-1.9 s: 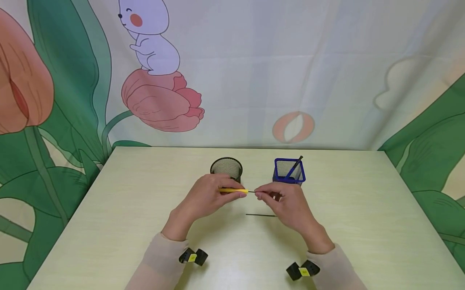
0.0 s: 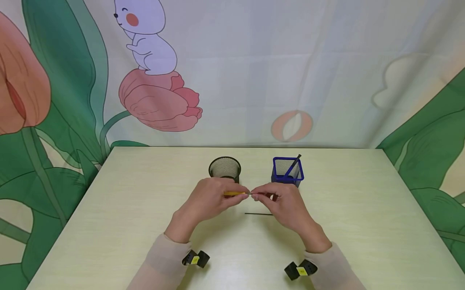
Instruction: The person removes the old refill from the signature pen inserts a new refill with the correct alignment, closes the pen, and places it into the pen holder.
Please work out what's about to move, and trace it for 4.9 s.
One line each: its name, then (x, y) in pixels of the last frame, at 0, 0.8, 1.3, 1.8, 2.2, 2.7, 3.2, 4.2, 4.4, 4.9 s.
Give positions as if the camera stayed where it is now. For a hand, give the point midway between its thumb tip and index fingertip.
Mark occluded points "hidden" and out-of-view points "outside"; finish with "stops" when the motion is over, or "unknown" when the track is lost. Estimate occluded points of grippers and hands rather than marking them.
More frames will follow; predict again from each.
right hand: (245, 190) (244, 191) (251, 188) (256, 190) (262, 197) (267, 205) (266, 206) (267, 196) stops

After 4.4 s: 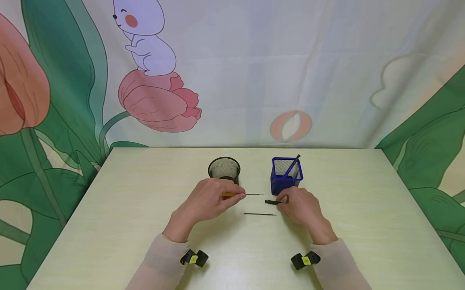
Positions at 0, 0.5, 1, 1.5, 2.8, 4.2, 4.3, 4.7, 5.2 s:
black pen grip and tip section: (274, 202) (273, 202) (273, 200) (273, 202) (274, 195) (268, 196) (268, 196) (267, 196) (264, 196)

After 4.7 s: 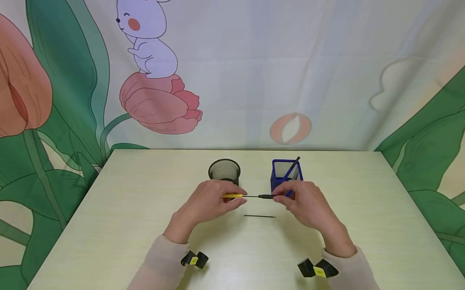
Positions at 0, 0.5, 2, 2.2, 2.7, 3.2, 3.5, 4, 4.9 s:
black pen grip and tip section: (267, 197) (264, 196) (258, 197) stops
right hand: (264, 192) (261, 193) (255, 193) (255, 193) (253, 194) (252, 193) (252, 193) (253, 193) (256, 194)

